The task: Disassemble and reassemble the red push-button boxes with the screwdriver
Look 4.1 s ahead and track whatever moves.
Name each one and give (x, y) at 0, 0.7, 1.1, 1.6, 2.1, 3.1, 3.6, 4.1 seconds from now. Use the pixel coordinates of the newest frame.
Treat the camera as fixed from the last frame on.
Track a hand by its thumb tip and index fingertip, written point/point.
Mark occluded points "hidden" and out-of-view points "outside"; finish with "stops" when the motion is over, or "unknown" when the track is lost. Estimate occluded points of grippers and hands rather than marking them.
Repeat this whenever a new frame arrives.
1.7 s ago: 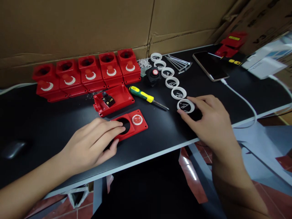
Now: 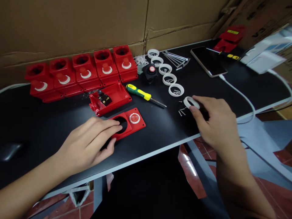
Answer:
red push-button box cover: (125, 123) (125, 123) (125, 123) (125, 123) (125, 123) (103, 114) (112, 91) (108, 94)
white plastic ring: (192, 103) (186, 105) (184, 111) (179, 107) (185, 103) stops
left hand: (112, 134)/(121, 130) (112, 132)/(121, 129) (112, 133)/(120, 130) (113, 135)/(121, 129) (112, 135)/(118, 125) (104, 127)/(83, 107) (107, 105)/(89, 92) (105, 108)/(96, 90)
right hand: (189, 107)/(187, 99) (184, 108)/(180, 100) (181, 115)/(184, 98) (176, 112)/(179, 102) (180, 108)/(188, 93) (188, 104)/(188, 94) (189, 105)/(186, 97) (187, 106)/(184, 99)

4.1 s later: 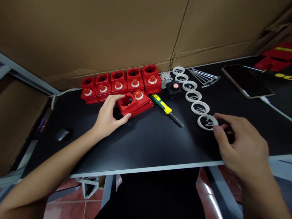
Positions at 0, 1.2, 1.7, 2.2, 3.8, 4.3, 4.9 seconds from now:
red push-button box cover: (133, 102) (81, 120) (86, 116) hidden hidden hidden (73, 91)
red push-button box base: (136, 108) (86, 126) (91, 123) hidden hidden hidden (76, 102)
smartphone: (247, 81) (247, 81) (247, 81) (247, 81) (247, 81) (247, 81) (229, 75)
left hand: (128, 113)/(124, 98) (85, 127)/(73, 120) (84, 123)/(82, 114) unknown
right hand: (213, 125)/(210, 117) (205, 121)/(201, 114) (204, 120)/(198, 113) (205, 122)/(200, 114) (205, 122)/(203, 109) (208, 120)/(207, 108) (221, 76)/(233, 75)

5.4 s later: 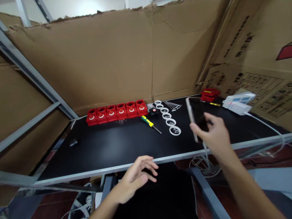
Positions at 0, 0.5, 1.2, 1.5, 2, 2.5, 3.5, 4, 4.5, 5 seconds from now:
smartphone: (198, 119) (154, 150) (155, 155) (155, 155) (155, 156) (155, 156) (165, 160) (158, 157) (150, 153) (158, 156)
left hand: (145, 178)/(153, 160) (142, 160)/(156, 149) (142, 160)/(155, 152) (142, 161)/(155, 154) (142, 160)/(155, 153) (141, 162)/(154, 154) (154, 163)/(157, 151) (142, 142)/(139, 137) (143, 136)/(138, 133) (149, 142)/(146, 140)
right hand: (188, 124)/(196, 116) (149, 160)/(157, 143) (147, 171)/(152, 153) (147, 167)/(152, 154) (147, 170)/(151, 155) (148, 166)/(150, 154) (168, 164)/(160, 152) (162, 170)/(152, 144) (150, 167)/(144, 146) (165, 159)/(149, 152)

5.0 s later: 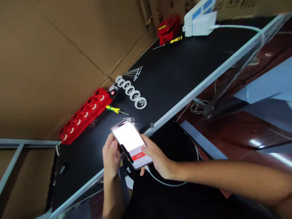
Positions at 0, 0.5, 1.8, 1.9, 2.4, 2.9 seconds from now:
smartphone: (132, 144) (134, 142) (137, 139) stops
left hand: (115, 138)/(120, 132) (117, 138)/(125, 134) (122, 140)/(127, 126) (120, 140)/(126, 126) (127, 146)/(124, 136) (126, 146)/(124, 134)
right hand: (136, 146)/(128, 142) (139, 144)/(130, 139) (142, 153)/(134, 135) stops

